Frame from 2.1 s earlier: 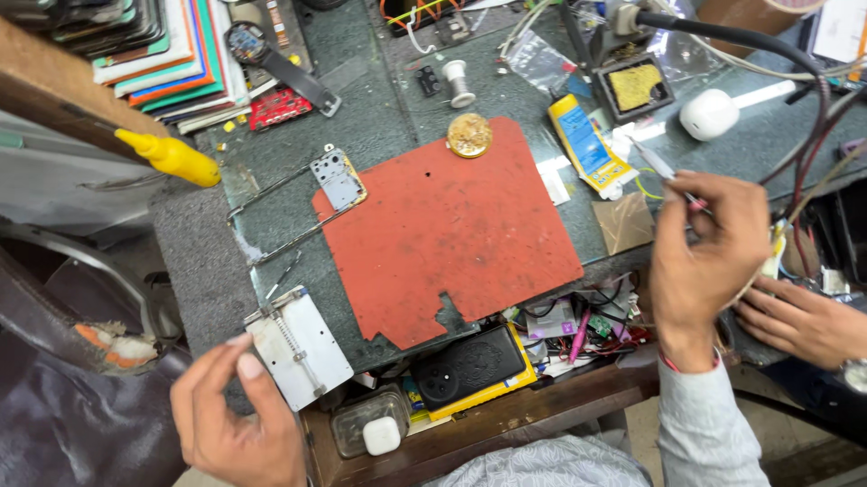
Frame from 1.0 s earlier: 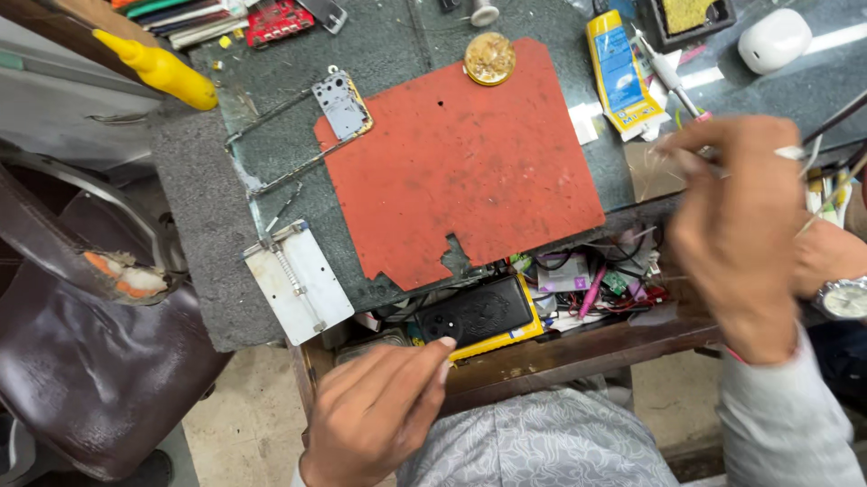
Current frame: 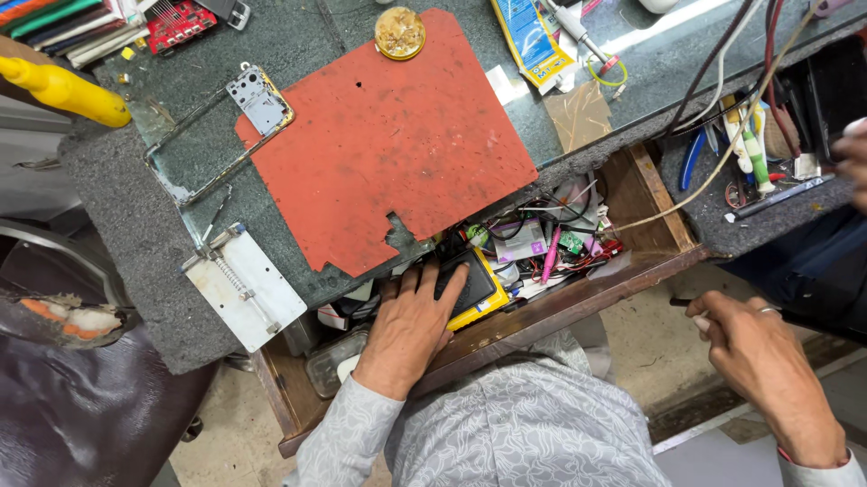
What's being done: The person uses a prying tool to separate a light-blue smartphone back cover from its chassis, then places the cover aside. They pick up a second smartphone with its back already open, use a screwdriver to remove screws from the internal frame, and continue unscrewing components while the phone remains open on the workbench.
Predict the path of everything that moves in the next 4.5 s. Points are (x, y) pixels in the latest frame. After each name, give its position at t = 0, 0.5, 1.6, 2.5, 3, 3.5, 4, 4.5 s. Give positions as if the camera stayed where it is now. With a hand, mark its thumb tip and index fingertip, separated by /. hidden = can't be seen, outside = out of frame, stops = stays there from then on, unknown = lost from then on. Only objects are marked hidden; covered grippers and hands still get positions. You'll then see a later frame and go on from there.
light-blue smartphone body: hidden hidden hidden hidden hidden (448, 267) (391, 184) (354, 141)
light-blue phone back cover: hidden hidden hidden hidden hidden (448, 264) (391, 184) (354, 141)
black phone case: (463, 283) (462, 295) (446, 296) stops
left hand: (445, 333)/(459, 266) (450, 287)/(445, 244) (454, 185)/(432, 157) (455, 210)/(435, 189) (488, 244)/(503, 221) (423, 296)/(413, 293) (391, 248)/(364, 214) (276, 176)/(371, 110)
right hand: (706, 322)/(698, 307) (512, 231)/(515, 201) (492, 141)/(487, 122) (591, 228)/(558, 203) (587, 233)/(553, 210) (582, 200)/(564, 188) (545, 233)/(536, 222) (393, 232)/(417, 131)

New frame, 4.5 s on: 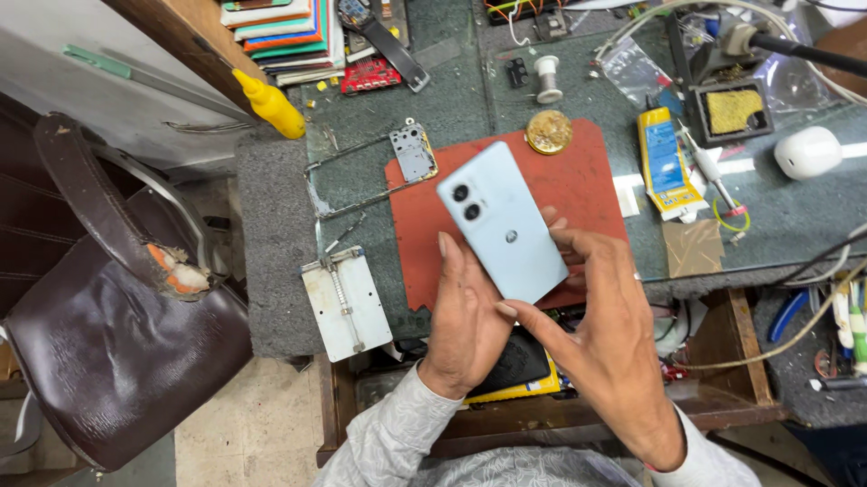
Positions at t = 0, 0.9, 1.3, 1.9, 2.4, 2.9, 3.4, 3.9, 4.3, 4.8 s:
light-blue smartphone body: (503, 223) (487, 234) (488, 219) (502, 220) (501, 215) (499, 216) (496, 218) (483, 225) stops
light-blue phone back cover: (503, 223) (489, 233) (491, 217) (504, 215) (501, 210) (499, 210) (497, 212) (486, 220) stops
left hand: (435, 235)/(521, 199) (433, 251)/(515, 214) (477, 237)/(471, 182) (524, 248)/(438, 156) (527, 257)/(440, 157) (529, 253)/(441, 156) (533, 274)/(439, 161) (514, 286)/(440, 175) (503, 285)/(441, 174) (519, 278)/(446, 181)
right hand: (508, 308)/(560, 233) (506, 305)/(535, 258) (532, 296)/(534, 244) (555, 283)/(538, 240) (551, 299)/(533, 223) (547, 290)/(536, 220) (547, 294)/(537, 226) (530, 301)/(524, 238) (530, 300)/(528, 238) (533, 298)/(530, 263)

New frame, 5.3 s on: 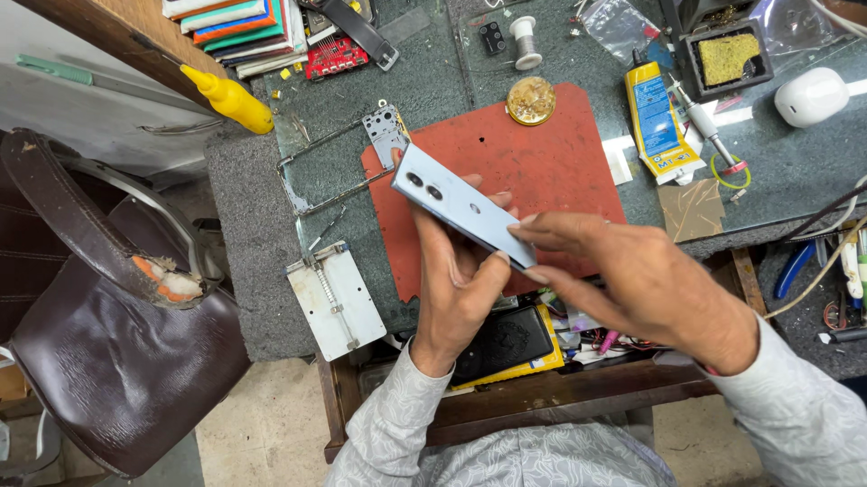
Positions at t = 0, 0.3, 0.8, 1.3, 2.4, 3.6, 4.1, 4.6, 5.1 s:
light-blue smartphone body: (462, 212) (466, 212) (468, 216) (469, 218) (468, 212) (498, 179) (495, 194) (480, 205) (484, 212)
light-blue phone back cover: (463, 206) (468, 205) (471, 206) (469, 203) (474, 196) (492, 186) (489, 197) (476, 213) (496, 239)
left hand: (503, 252)/(427, 168) (505, 251)/(440, 168) (512, 258)/(451, 174) (508, 240)/(444, 172) (505, 235)/(457, 168) (530, 241)/(443, 150) (521, 252)/(434, 144) (514, 248)/(408, 149) (495, 254)/(407, 144)
right hand: (540, 281)/(531, 228) (550, 280)/(533, 230) (550, 276)/(553, 251) (550, 265)/(535, 226) (550, 235)/(516, 197) (549, 246)/(558, 223) (539, 262)/(538, 227) (535, 267)/(537, 237) (543, 268)/(537, 235)

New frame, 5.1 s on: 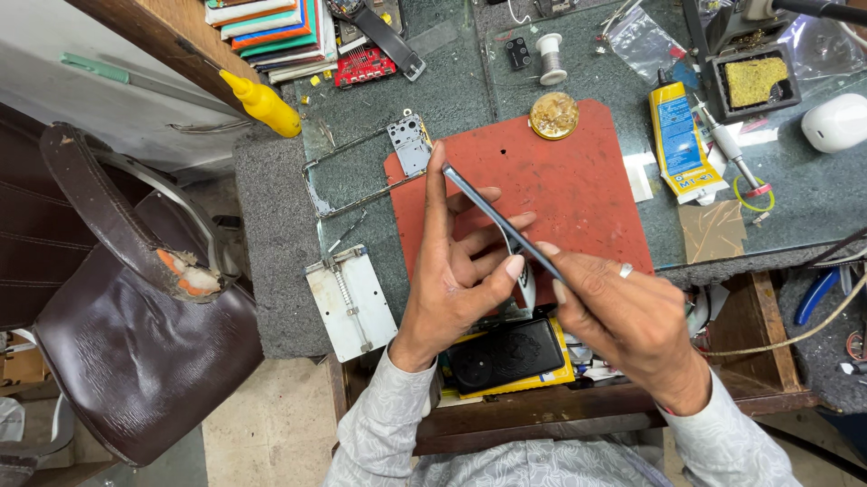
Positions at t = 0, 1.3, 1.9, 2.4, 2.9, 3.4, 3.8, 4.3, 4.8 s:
light-blue smartphone body: (504, 223) (502, 231) (515, 232) (518, 232) (521, 234) (519, 233) (526, 264) stops
light-blue phone back cover: (515, 250) (512, 259) (523, 261) (527, 267) (526, 272) (521, 270) (494, 268) (500, 270) (505, 271)
left hand: (514, 265)/(431, 153) (485, 230)/(450, 163) (493, 237)/(452, 160) (493, 237)/(457, 162) (496, 244)/(462, 164) (489, 241)/(464, 163) (514, 268)/(501, 187) (532, 273)/(513, 200) (511, 270)/(516, 207)
right hand: (561, 281)/(556, 248) (565, 285)/(562, 249) (566, 283)/(564, 239) (573, 285)/(576, 243) (586, 283)/(569, 240) (570, 278)/(562, 240) (548, 292)/(548, 241) (552, 293)/(558, 249) (550, 298)/(556, 254)

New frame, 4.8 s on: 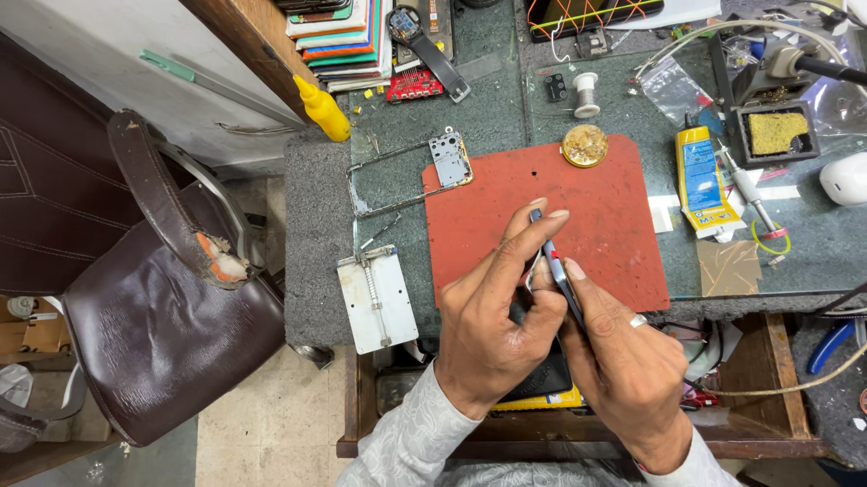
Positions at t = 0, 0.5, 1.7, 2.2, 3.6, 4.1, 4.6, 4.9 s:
light-blue smartphone body: (557, 268) (571, 257) (575, 279) (598, 274) hidden (586, 262) (566, 245) (571, 245)
light-blue phone back cover: (531, 275) (552, 283) (525, 259) (523, 283) (515, 211) (487, 181) (456, 148) (436, 127)
left hand: (537, 273)/(549, 214) (566, 284)/(516, 176) (529, 246)/(457, 150) (526, 261)/(500, 177) (467, 229)/(451, 164) unknown
right hand: (569, 307)/(580, 264) (575, 322)/(597, 273) (576, 307)/(594, 266) (618, 273)/(602, 238) unknown

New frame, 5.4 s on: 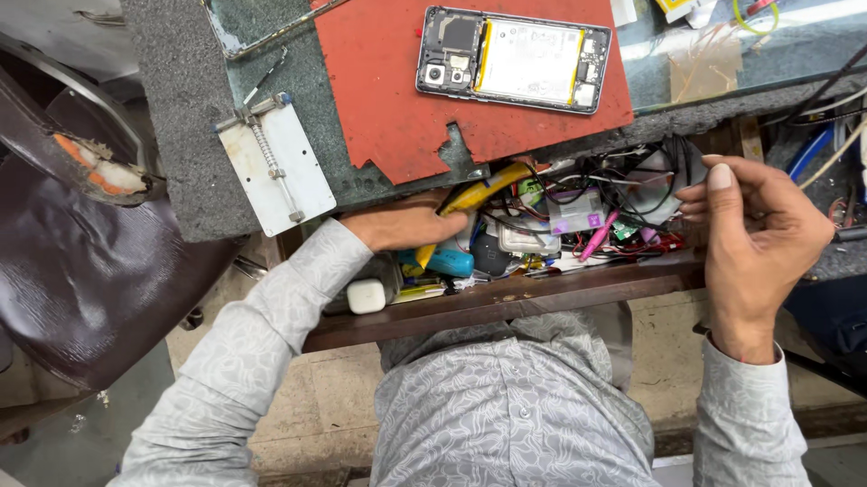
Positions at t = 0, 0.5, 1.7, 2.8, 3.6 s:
light-blue smartphone body: (513, 61) (513, 61) (491, 68) (473, 71) (476, 75)
silver screwdriver with pink cap: outside outside (746, 14) (638, 100) (633, 93)
black phone case: (458, 198) (500, 227) (482, 214) stops
yellow multimeter: (474, 199) (514, 253) (497, 253) stops
left hand: (465, 223)/(459, 220) (470, 267)/(509, 209) (494, 73)/outside (530, 48)/(547, 10) outside
right hand: (720, 170)/(711, 162) (697, 170)/(692, 162) outside (672, 14)/outside (680, 8)/outside

